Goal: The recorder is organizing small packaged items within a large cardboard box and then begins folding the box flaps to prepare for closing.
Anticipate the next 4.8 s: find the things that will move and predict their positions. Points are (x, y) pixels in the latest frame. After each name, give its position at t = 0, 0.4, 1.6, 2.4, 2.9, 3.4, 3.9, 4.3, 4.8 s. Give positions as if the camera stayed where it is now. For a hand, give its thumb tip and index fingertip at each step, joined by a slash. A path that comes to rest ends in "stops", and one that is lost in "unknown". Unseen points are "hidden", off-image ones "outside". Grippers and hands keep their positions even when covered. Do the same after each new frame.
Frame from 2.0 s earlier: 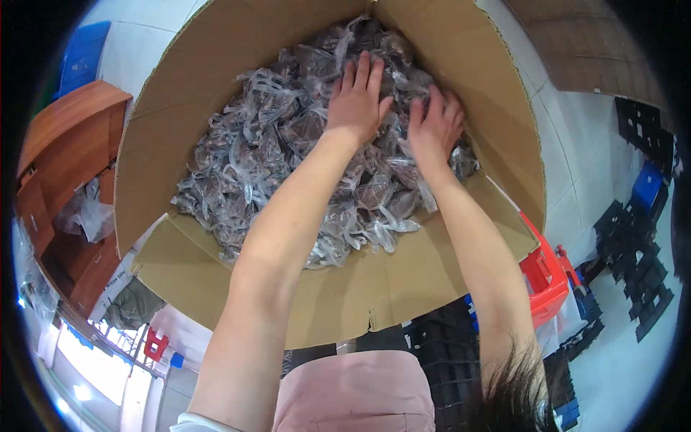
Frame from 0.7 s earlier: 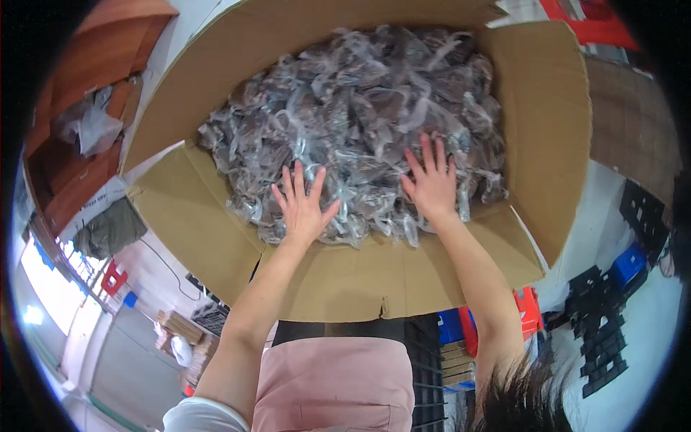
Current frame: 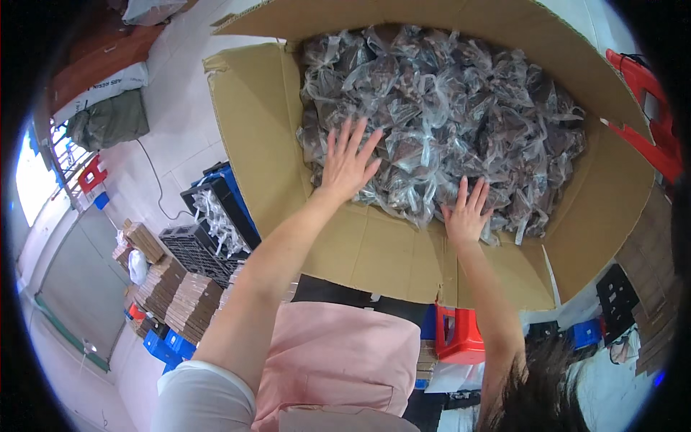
large cardboard box: (432, 140) (432, 140) (403, 110) (480, 138) (488, 121) (533, 150) stops
left hand: (380, 161)/(384, 129) (398, 149)/(408, 116) (278, 146)/(278, 141) (286, 97)/(288, 91) (232, 107)/(235, 91) (272, 150)/(257, 117) (264, 148)/(250, 124) (270, 150)/(251, 124) (270, 147)/(257, 117)
right hand: (446, 206)/(466, 177) (411, 237)/(435, 216) (354, 278)/(359, 268) (392, 224)/(400, 212) (353, 195)/(352, 179) (375, 244)/(377, 244) (371, 255)/(374, 257) (368, 263)/(373, 264) (358, 284)/(362, 284)

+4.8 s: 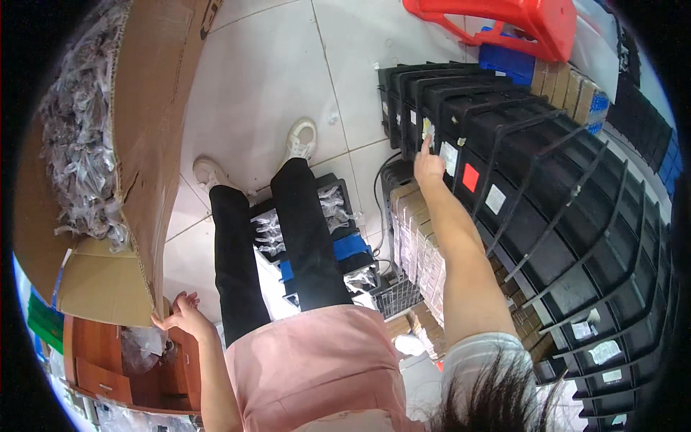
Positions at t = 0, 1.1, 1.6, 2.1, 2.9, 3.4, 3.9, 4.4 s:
left hand: (181, 296)/(166, 303) (185, 303)/(156, 297) (176, 320)/(151, 306) (175, 346)/(158, 328) (161, 309)/(140, 283) (133, 255)/(119, 225) (135, 241)/(125, 214) (153, 223)/(148, 196)
right hand: (418, 159)/(422, 152) (457, 223)/(468, 214) (476, 255)/(490, 245) (515, 266)/(529, 258) (557, 325)/(571, 319) (577, 389)/(586, 384) (602, 412)/(606, 407) unknown

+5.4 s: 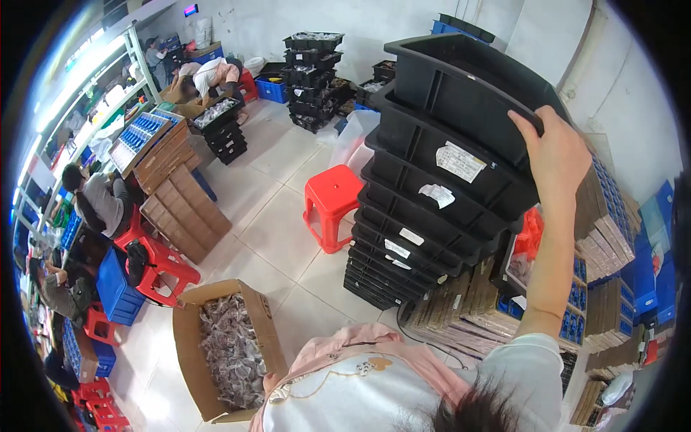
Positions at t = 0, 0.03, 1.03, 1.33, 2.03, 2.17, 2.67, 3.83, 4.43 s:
black plastic tray: (380, 369) (380, 369) (380, 369) (380, 369) (380, 369) (380, 369) (380, 369) (375, 379) (346, 370)
left hand: (277, 376)/(278, 373) (277, 376)/(278, 373) (282, 362)/(281, 359) (285, 370)/(285, 368) (281, 367)/(278, 365) (274, 368)/(271, 362) (241, 382)/(243, 380) (256, 402)/(249, 398) (283, 388)/(271, 373)
right hand: (520, 114)/(544, 117) (520, 115)/(544, 119) (524, 116)/(546, 116) (528, 115)/(546, 114) (536, 117)/(549, 112) (537, 148)/(544, 135) outside (349, 407)/(350, 407) (363, 417)/(368, 414)

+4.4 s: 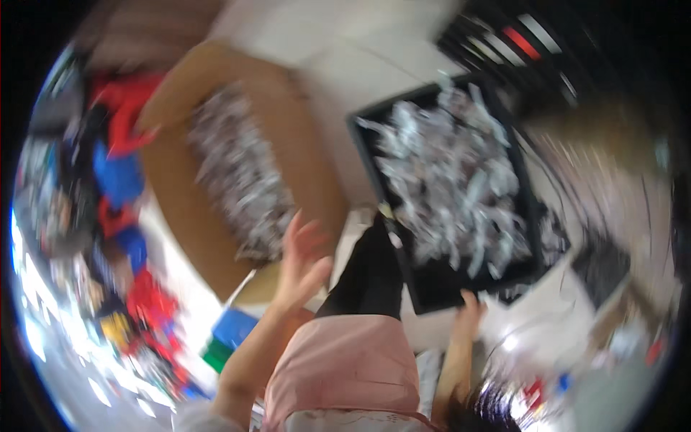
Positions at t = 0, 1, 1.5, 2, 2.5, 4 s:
black plastic tray: (448, 194) (91, 320) hidden hidden hidden hidden
left hand: (324, 260)/(298, 221) (146, 264)/(116, 249) (144, 327)/(142, 310) unknown
right hand: (464, 290)/(469, 283) (243, 312)/(242, 312) (303, 395)/(316, 366) unknown

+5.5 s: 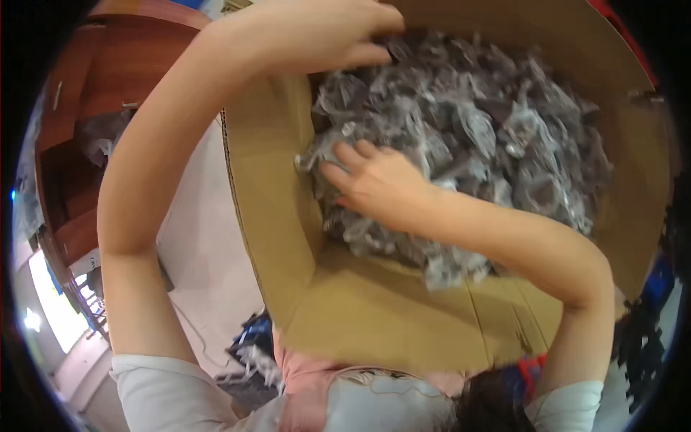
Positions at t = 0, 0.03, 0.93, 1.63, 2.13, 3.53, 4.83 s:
small clear bag of brown parts: hidden hidden (352, 81) (333, 102) (337, 111) stops
left hand: (362, 53)/(363, 28) (379, 57)/(377, 33) (278, 115)/(292, 67) (254, 140)/(270, 87) (254, 136)/(265, 70) (248, 139)/(254, 75) (248, 141)/(254, 73)
right hand: (371, 201)/(362, 174) (354, 190)/(343, 160) (341, 97)/(369, 85) (368, 112)/(336, 103) (336, 120)/(321, 91) (393, 70)/(378, 56) (392, 73)/(407, 32)

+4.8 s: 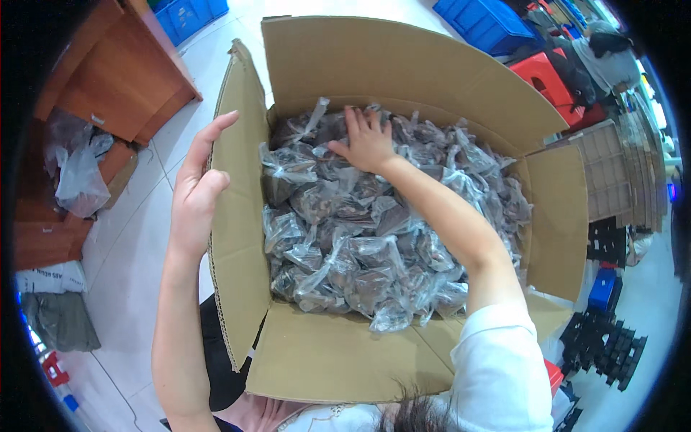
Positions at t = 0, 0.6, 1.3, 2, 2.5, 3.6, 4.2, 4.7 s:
small clear bag of brown parts: hidden hidden (419, 128) (422, 129) (391, 133) (410, 133) stops
small clear bag of brown parts: hidden hidden hidden hidden hidden hidden (495, 148) (441, 164)
left hand: (217, 181)/(233, 119) (221, 178)/(236, 118) (215, 181)/(231, 119) (211, 185)/(228, 123) (213, 183)/(229, 122) (203, 187)/(217, 124) (203, 188)/(211, 124) (188, 190)/(188, 126)
right hand: (331, 144)/(347, 107) (401, 202)/(414, 169) (422, 124)/(432, 110) (440, 138)/(428, 105) (382, 130)/(410, 112) (440, 127)/(453, 115) (505, 131)/(495, 132) (436, 163)/(436, 154)

